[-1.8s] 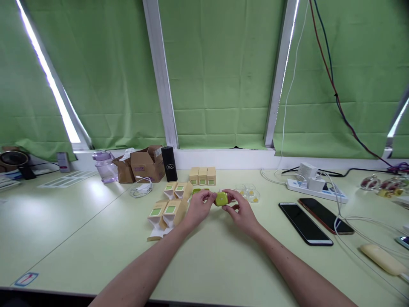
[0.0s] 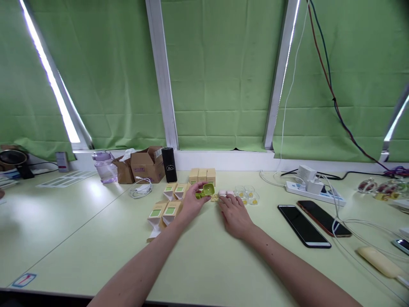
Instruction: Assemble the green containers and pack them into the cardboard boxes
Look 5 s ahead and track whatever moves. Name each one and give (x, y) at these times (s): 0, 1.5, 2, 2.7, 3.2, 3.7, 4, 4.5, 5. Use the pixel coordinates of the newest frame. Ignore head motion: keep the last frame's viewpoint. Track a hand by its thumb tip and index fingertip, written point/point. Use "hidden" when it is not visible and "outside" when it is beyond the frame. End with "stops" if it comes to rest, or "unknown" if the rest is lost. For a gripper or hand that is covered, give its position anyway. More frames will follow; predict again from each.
green plastic container: (208, 190) (212, 193) (215, 195) (218, 198) (220, 201) (220, 203) stops
small gold metal clip: (215, 199) (223, 197) (229, 196) (228, 197) (225, 200) hidden hidden hidden hidden
left hand: (210, 196)/(208, 184) (212, 199)/(211, 187) (214, 203)/(215, 188) (216, 206)/(217, 192) (219, 207)/(222, 194) (221, 209)/(223, 196) stops
right hand: (224, 213)/(218, 205) (225, 202)/(224, 200) (232, 193)/(231, 200) (229, 199)/(230, 195) (228, 202)/(223, 200) (229, 202)/(224, 203) (228, 202)/(224, 204) stops

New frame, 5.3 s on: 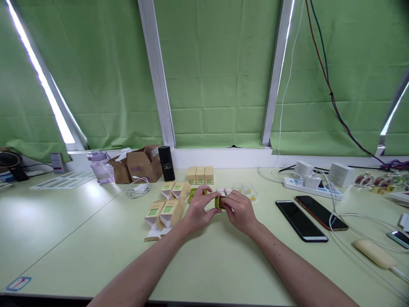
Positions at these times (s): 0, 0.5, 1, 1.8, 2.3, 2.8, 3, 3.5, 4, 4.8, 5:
left hand: (219, 208)/(222, 194) (219, 206)/(222, 193) (221, 205)/(222, 193) (219, 196)/(218, 198) stops
right hand: (225, 201)/(220, 206) (225, 201)/(219, 202) (226, 205)/(217, 191) (226, 202)/(221, 191) stops

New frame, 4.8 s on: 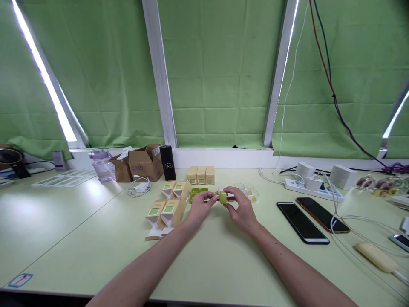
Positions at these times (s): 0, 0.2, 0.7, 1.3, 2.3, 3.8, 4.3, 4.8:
left hand: (219, 196)/(217, 199) (219, 196)/(217, 200) (219, 195)/(216, 199) (213, 194)/(213, 190) (218, 201)/(220, 190) stops
right hand: (227, 202)/(223, 192) (227, 202)/(223, 192) (227, 202)/(223, 192) (229, 201)/(224, 188) (227, 203)/(219, 196) (226, 201)/(217, 199) (227, 201)/(218, 196) (228, 195)/(224, 194)

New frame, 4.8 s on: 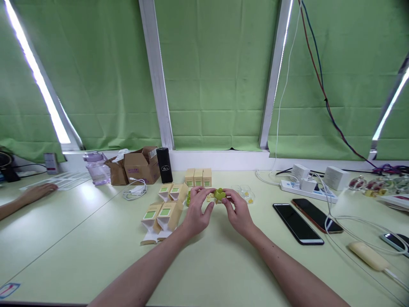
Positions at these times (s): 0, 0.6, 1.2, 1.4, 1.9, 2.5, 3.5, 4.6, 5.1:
green plastic container: (219, 195) (218, 200) (215, 195) (211, 193) (210, 193) (210, 192) (211, 194) (213, 198) (215, 200)
small gold metal clip: (213, 196) (211, 196) (209, 195) (205, 194) (203, 195) (203, 195) hidden (207, 198) (209, 200)
white rounded insert: hidden hidden hidden hidden (228, 192) (230, 191) (229, 194) (222, 197) (221, 199)
left hand: (212, 203)/(215, 191) (213, 204)/(218, 193) (214, 202)/(213, 190) (212, 199)/(209, 187) (213, 199)/(208, 188) (213, 199)/(207, 187) (214, 202)/(208, 189) (213, 205)/(212, 193) (215, 208)/(215, 194)
right hand: (224, 198)/(220, 197) (225, 194)/(223, 204) (229, 192)/(228, 199) (232, 194)/(230, 196) (232, 201)/(227, 194) (231, 192)/(231, 192) (226, 197)/(228, 191) (219, 199)/(219, 195) (218, 200)/(218, 198)

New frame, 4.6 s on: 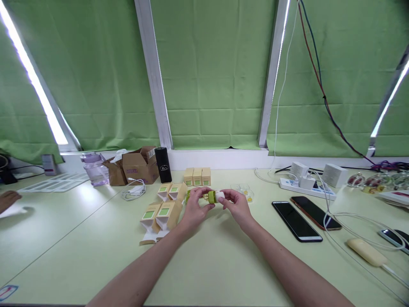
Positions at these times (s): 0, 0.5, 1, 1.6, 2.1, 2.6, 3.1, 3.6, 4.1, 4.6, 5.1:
left hand: (212, 204)/(211, 192) (214, 207)/(214, 193) (215, 206)/(213, 195) (215, 203)/(216, 188) (216, 205)/(216, 187) (213, 197)/(211, 185) (216, 199)/(216, 189) (217, 197)/(215, 188) (219, 201)/(217, 191) stops

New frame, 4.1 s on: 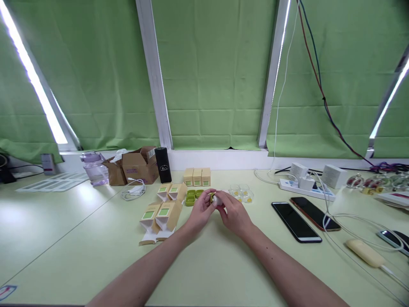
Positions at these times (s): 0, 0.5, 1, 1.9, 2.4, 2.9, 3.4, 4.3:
white rounded insert: (216, 200) (215, 200) (214, 200) (214, 199) (215, 198) (216, 196) (221, 192) (222, 196)
left hand: (219, 201)/(217, 192) (220, 202)/(217, 190) (220, 202)/(218, 191) (219, 202)/(217, 191) (218, 199)/(215, 188) (218, 202)/(216, 189) (209, 199)/(210, 188) (212, 202)/(216, 193)
right hand: (219, 204)/(213, 194) (219, 205)/(213, 195) (219, 205)/(213, 197) (219, 204)/(212, 198) (220, 206)/(215, 191) (219, 203)/(217, 192) (222, 193)/(222, 192) (221, 194)/(218, 202)

